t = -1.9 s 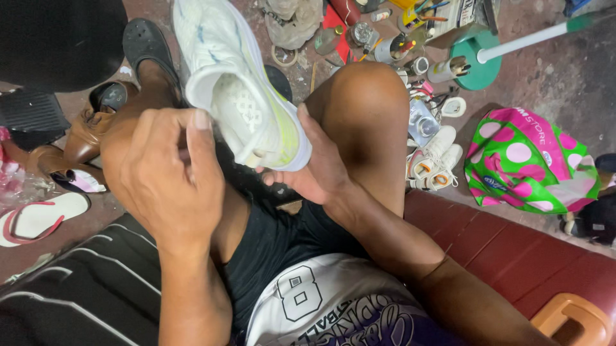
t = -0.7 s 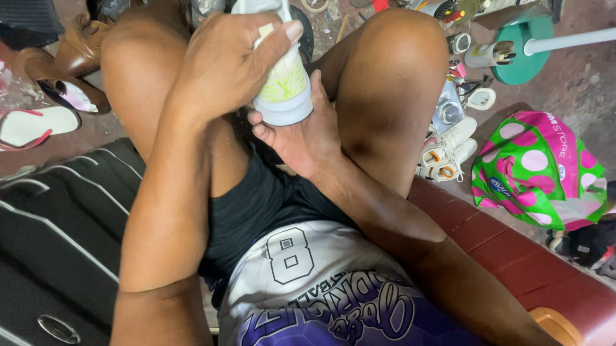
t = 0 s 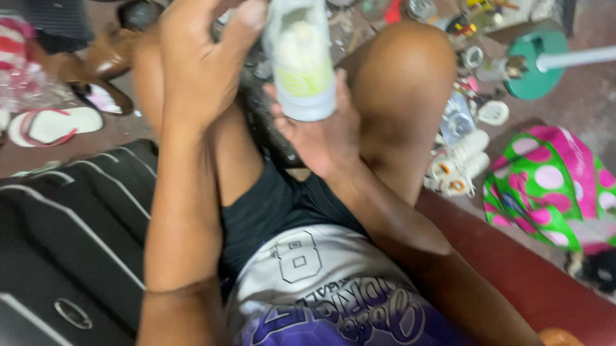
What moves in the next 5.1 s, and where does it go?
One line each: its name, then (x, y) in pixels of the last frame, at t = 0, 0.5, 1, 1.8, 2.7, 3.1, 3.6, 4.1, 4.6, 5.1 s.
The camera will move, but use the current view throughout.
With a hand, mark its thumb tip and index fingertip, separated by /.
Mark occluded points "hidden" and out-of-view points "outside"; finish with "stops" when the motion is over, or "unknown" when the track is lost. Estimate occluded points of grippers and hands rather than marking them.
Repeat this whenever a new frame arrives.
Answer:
white knit sneaker with lime and blue accents: (300, 53) (320, 35) (296, 36) (311, 31) (273, 8) (294, 2) (292, 0) (292, 5) (291, 11) (293, 14)
white knit sneaker with lime and blue accents: hidden (170, 113) (185, 110) (124, 74) (161, 45) (192, 41) (201, 34) (191, 43) (183, 57) (184, 55)
left hand: (242, 17)/(243, 9) (125, 131)/(137, 133) (189, 97)/(180, 104) (129, 97)/(133, 69) (116, 13)/(153, 50) (158, 14)/(160, 58) outside/(164, 41) (155, 3)/(163, 42) (147, 9)/(166, 42) (148, 9)/(166, 46)
right hand: (345, 67)/(285, 66) (364, 62)/(308, 53) (340, 56)/(291, 58) (357, 62)/(300, 56) (333, 42)/(273, 36) (354, 30)/(284, 23) (353, 27)/(282, 21) (350, 29)/(277, 25) (349, 35)/(277, 28) (353, 35)/(279, 27)

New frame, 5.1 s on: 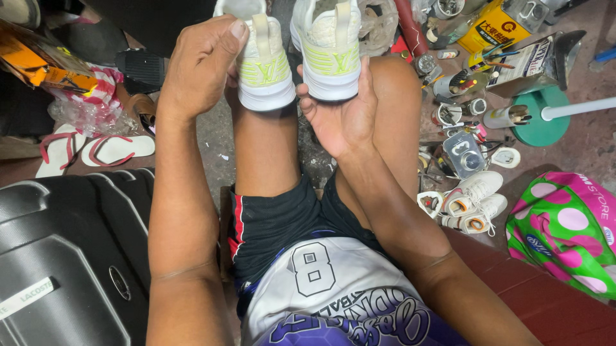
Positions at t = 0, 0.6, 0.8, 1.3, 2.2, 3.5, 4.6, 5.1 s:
white knit sneaker with lime and blue accents: (327, 43) (334, 35) (334, 36) (328, 43) (328, 50) (308, 28) (343, 83) (334, 85)
white knit sneaker with lime and blue accents: (257, 53) (268, 43) (267, 44) (192, 108) hidden hidden (240, 131) (240, 131)
left hand: (240, 28)/(241, 59) (246, 27)/(246, 60) (235, 26)/(240, 58) (183, 101)/(188, 107) (341, 95)/(330, 87) (323, 109)/(323, 107) (351, 152)/(350, 128) (375, 205)/(356, 161)
right hand: (371, 57)/(317, 53) (376, 59)/(323, 55) (375, 60)/(323, 55) (370, 67)/(324, 60) (372, 82)/(343, 62) (332, 113)/(338, 69) (372, 105)/(337, 88) (374, 83)/(308, 87)

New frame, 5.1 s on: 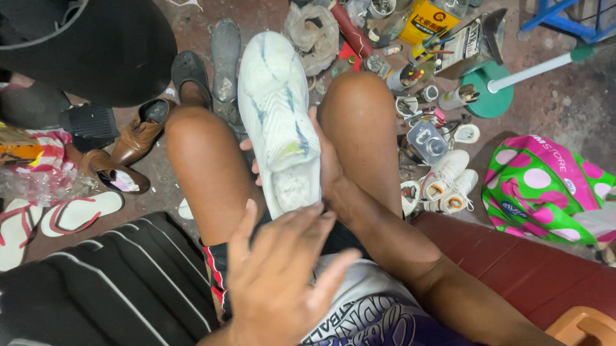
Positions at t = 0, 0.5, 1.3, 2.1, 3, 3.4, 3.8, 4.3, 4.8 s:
white knit sneaker with lime and blue accents: (278, 120) (272, 121) (265, 127) (267, 123) (262, 129) (262, 139) (266, 174) (267, 190) (262, 183)
left hand: (342, 249)/(311, 212) (275, 198)/(257, 184) (270, 168)/(272, 145) (285, 170)/(283, 150) (315, 246)/(289, 212) (219, 179)/(199, 147) (189, 121)/(223, 104) (219, 138)/(246, 122) (208, 128)/(240, 114)
right hand: (318, 108)/(252, 128) (310, 112)/(268, 107) (298, 126)/(284, 105) (300, 121)/(284, 110) (293, 125)/(259, 132) (288, 129)/(254, 135) (290, 163)/(257, 185) (289, 161)/(283, 136) (296, 162)/(281, 126)

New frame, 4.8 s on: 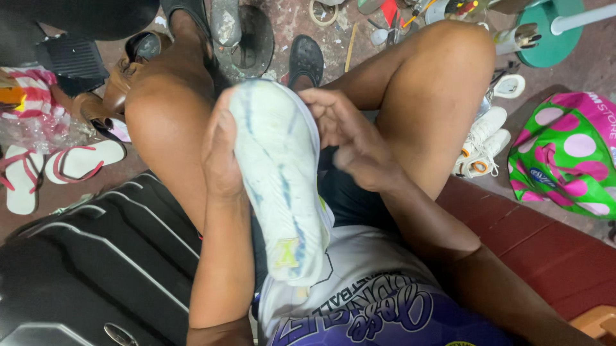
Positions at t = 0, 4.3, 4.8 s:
white knit sneaker with lime and blue accents: (282, 178) (268, 143) (262, 146)
right hand: (323, 158)/(306, 106) (323, 163)/(265, 183) (315, 161)/(269, 171)

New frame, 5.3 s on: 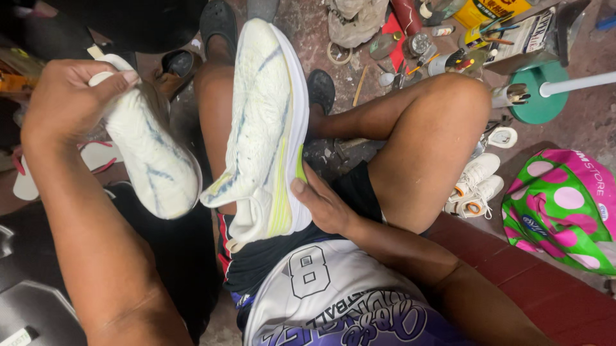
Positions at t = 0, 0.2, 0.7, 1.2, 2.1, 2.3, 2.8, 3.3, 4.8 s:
white knit sneaker with lime and blue accents: (268, 135) (265, 131) (271, 129) (273, 123) (257, 136) (258, 141) (264, 134) (286, 180) (312, 171)
white knit sneaker with lime and blue accents: (149, 144) (151, 140) (118, 147) (108, 165) (125, 157) (146, 164) (183, 174) hidden hidden
left hand: (131, 79)/(129, 83) (135, 77)/(133, 81) (52, 79)/(81, 79) outside/(25, 114) (85, 97)/(104, 106) (117, 107)/(123, 116) (176, 137)/(157, 130) (233, 166)/(226, 140) (281, 203)/(267, 174)
right hand: (296, 180)/(283, 151) (295, 176)/(285, 147) (299, 172)/(286, 149) (297, 178)/(283, 148) (287, 188)/(284, 148) (289, 184)/(281, 149) (303, 176)/(280, 151) (331, 189)/(306, 174) (310, 214)/(293, 195)

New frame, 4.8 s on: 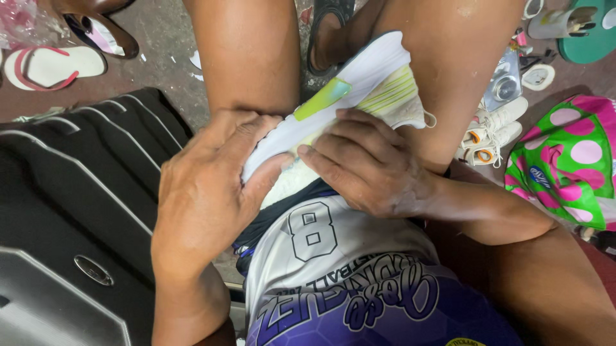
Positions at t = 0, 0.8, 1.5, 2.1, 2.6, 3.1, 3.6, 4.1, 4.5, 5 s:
white knit sneaker with lime and blue accents: (332, 115) (342, 109) (320, 145) (318, 153) (318, 153) (317, 151) (316, 153) (361, 190) (281, 77) (291, 50)
left hand: (291, 156)/(272, 116) (296, 147)/(276, 112) (307, 181)/(276, 123) (310, 165)/(279, 117) (314, 170)/(284, 122) (316, 172)/(286, 121) (311, 164)/(284, 132) (314, 211)/(320, 153) (185, 109)/(153, 85) (272, 169)/(264, 124)
right hand: (324, 170)/(304, 145) (326, 168)/(309, 154) (331, 178)/(309, 102) (319, 173)/(301, 109) (323, 173)/(306, 114) (322, 170)/(306, 117) (316, 162)/(306, 119) (353, 178)/(291, 107) (328, 104)/(305, 13) (329, 78)/(306, 5)

